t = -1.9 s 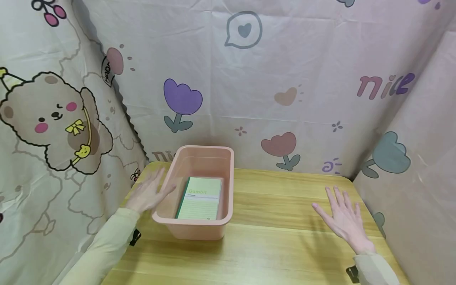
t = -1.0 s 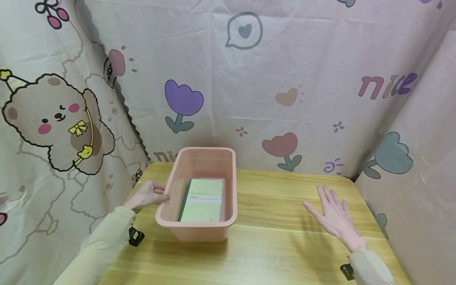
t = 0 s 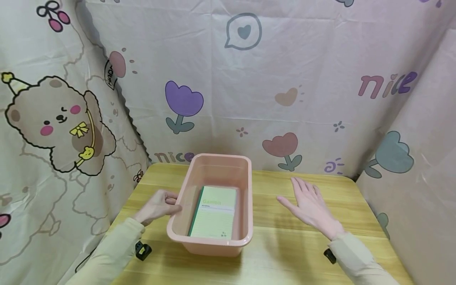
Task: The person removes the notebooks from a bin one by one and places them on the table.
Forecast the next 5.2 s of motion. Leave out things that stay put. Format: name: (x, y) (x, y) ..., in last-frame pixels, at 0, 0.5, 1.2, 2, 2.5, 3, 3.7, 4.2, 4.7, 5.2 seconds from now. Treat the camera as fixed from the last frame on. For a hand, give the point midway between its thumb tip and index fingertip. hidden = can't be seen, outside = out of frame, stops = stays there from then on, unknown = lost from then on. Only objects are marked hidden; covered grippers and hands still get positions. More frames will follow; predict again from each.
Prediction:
pink plastic bin: (214, 203) (220, 207) (223, 208) stops
green notebook: (214, 212) (214, 212) (214, 212) (214, 212) (214, 212) (214, 212) (216, 222) (217, 222) (219, 220) (224, 218)
left hand: (177, 207) (182, 210) (184, 212) stops
right hand: (282, 188) (262, 177) (227, 168) (207, 175) (205, 185) (206, 197) (206, 202) (207, 199) (206, 198) (206, 195)

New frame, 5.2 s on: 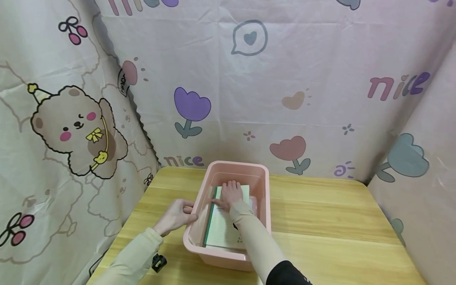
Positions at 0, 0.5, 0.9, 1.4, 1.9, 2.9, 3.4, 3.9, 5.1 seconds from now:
green notebook: (229, 217) (233, 213) (234, 211) (232, 202) (232, 183) (302, 173) (306, 198) (304, 205) (301, 212)
right hand: (214, 197) (215, 193) (215, 189) (210, 180) (208, 161) (278, 150) (286, 179) (284, 185) (275, 174)

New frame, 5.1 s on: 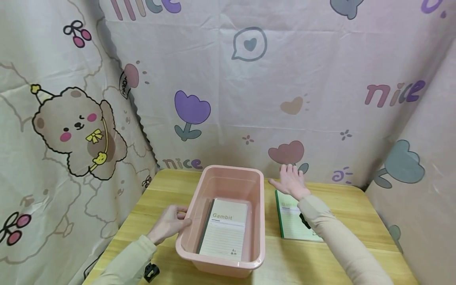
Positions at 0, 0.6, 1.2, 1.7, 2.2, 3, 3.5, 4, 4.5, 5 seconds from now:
gray notebook: (224, 228) (224, 228) (224, 228) (224, 228) (224, 228) (224, 228) (224, 228) (216, 236) stops
right hand: (273, 178) (252, 172) (222, 172) (213, 178) (213, 186) (211, 202) (209, 210) stops

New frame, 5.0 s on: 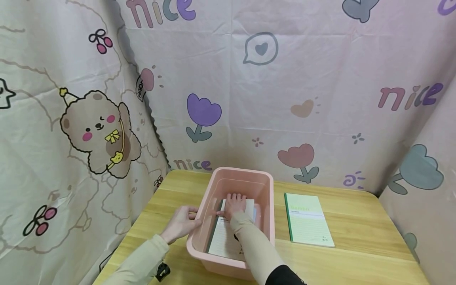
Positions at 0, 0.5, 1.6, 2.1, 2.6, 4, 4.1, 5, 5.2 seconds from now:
gray notebook: (230, 230) (230, 228) (239, 215) (239, 208) (238, 200) (314, 189) (324, 195) (361, 220) (359, 220)
right hand: (218, 208) (219, 209) (220, 193) (218, 185) (216, 178) (290, 166) (300, 172) (338, 199) (337, 197)

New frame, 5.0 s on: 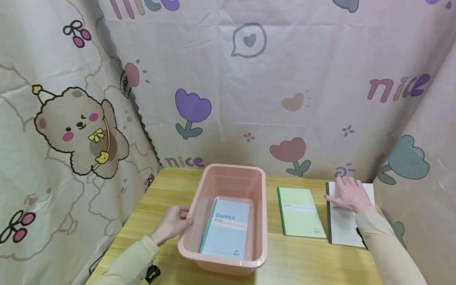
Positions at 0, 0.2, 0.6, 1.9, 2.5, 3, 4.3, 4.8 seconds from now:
gray notebook: (351, 214) (349, 214) (344, 221) stops
right hand: (329, 193) (328, 190) (326, 183) (271, 170) (237, 169) (217, 172) (209, 192) (211, 202)

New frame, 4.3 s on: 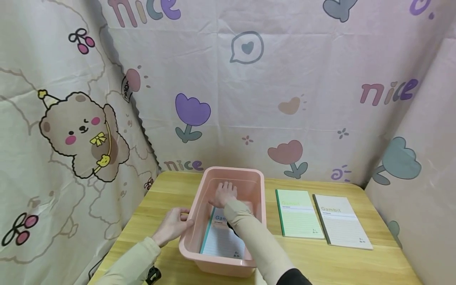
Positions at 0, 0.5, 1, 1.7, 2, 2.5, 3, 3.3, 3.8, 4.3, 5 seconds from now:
blue notebook: (224, 230) (224, 230) (224, 230) (224, 229) (224, 229) (223, 224) (229, 218) (230, 217) (232, 210) (231, 199) (238, 177)
right hand: (209, 194) (211, 204) (212, 209) (214, 210) (213, 210) (210, 207) (211, 198) (212, 196) (212, 191) (210, 178) (216, 153)

